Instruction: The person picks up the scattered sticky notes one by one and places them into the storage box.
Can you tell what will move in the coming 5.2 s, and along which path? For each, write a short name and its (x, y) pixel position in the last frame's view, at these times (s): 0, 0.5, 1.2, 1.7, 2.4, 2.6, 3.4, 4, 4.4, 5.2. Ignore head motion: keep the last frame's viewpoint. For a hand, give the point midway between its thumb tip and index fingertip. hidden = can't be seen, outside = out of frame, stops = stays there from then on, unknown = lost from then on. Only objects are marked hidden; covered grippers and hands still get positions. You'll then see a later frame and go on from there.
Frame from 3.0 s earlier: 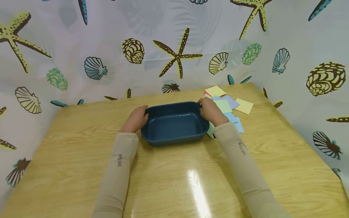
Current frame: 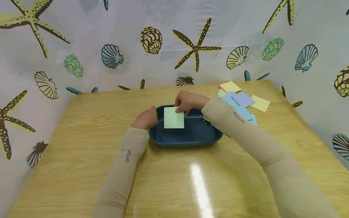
light green sticky note pad: (174, 117) (167, 128) (168, 131) (168, 131) (168, 131) (168, 131) (168, 131) (168, 131) (168, 131) hidden
blue sticky note pad: (244, 113) (244, 113) (244, 113) (244, 113) (239, 114) (239, 114) (235, 102) (210, 94) (186, 111) (167, 129)
right hand: (177, 112) (170, 120) (169, 122) (173, 114) (241, 111) (240, 111) (239, 96) (213, 88) (187, 104) (168, 121)

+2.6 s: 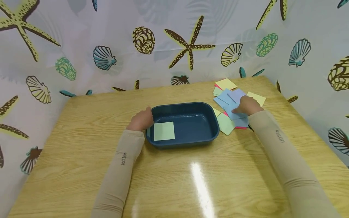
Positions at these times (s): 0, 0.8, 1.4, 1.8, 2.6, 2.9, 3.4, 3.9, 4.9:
blue sticky note pad: (234, 111) (230, 99) (204, 93) (179, 112) (161, 129) stops
right hand: (236, 109) (234, 94) (207, 87) (182, 103) (163, 121) (163, 122) (162, 122) (162, 121) (197, 90)

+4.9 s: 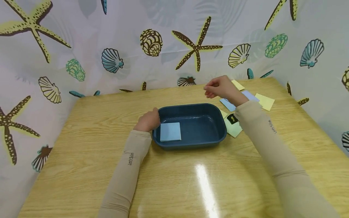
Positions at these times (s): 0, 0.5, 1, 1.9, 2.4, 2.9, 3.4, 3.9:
lavender sticky note pad: (249, 97) (245, 99) (245, 98) (245, 96) (232, 82) (201, 88) (177, 116) (170, 125)
right hand: (204, 91) (242, 93) (245, 101) (249, 93) (235, 77) (203, 82) (178, 108) (171, 118)

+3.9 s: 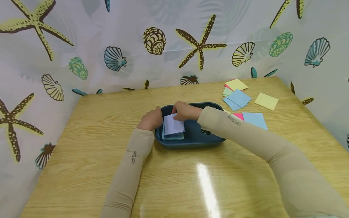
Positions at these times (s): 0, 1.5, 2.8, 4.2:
right hand: (174, 116) (172, 123) (174, 128) (250, 121)

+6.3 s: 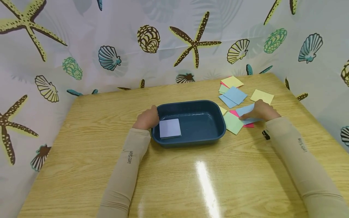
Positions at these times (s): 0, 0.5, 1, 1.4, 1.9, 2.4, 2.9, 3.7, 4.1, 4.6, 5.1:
blue sticky note pad: (248, 114) (245, 112) (244, 109) (229, 94) (187, 109) (170, 124) (168, 128) stops
right hand: (247, 111) (243, 109) (242, 111) (227, 95) (187, 111) (171, 124) (168, 128) (168, 129) (166, 122) (196, 80) (226, 86)

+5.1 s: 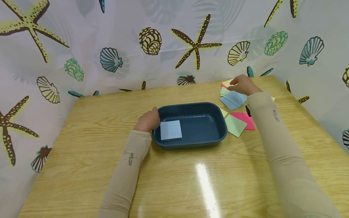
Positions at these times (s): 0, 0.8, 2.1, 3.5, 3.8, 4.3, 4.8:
blue sticky note pad: (236, 98) (235, 98) (201, 90) (169, 129) stops
right hand: (227, 87) (230, 98) (200, 91) (169, 129) (169, 130) (169, 131) (167, 127)

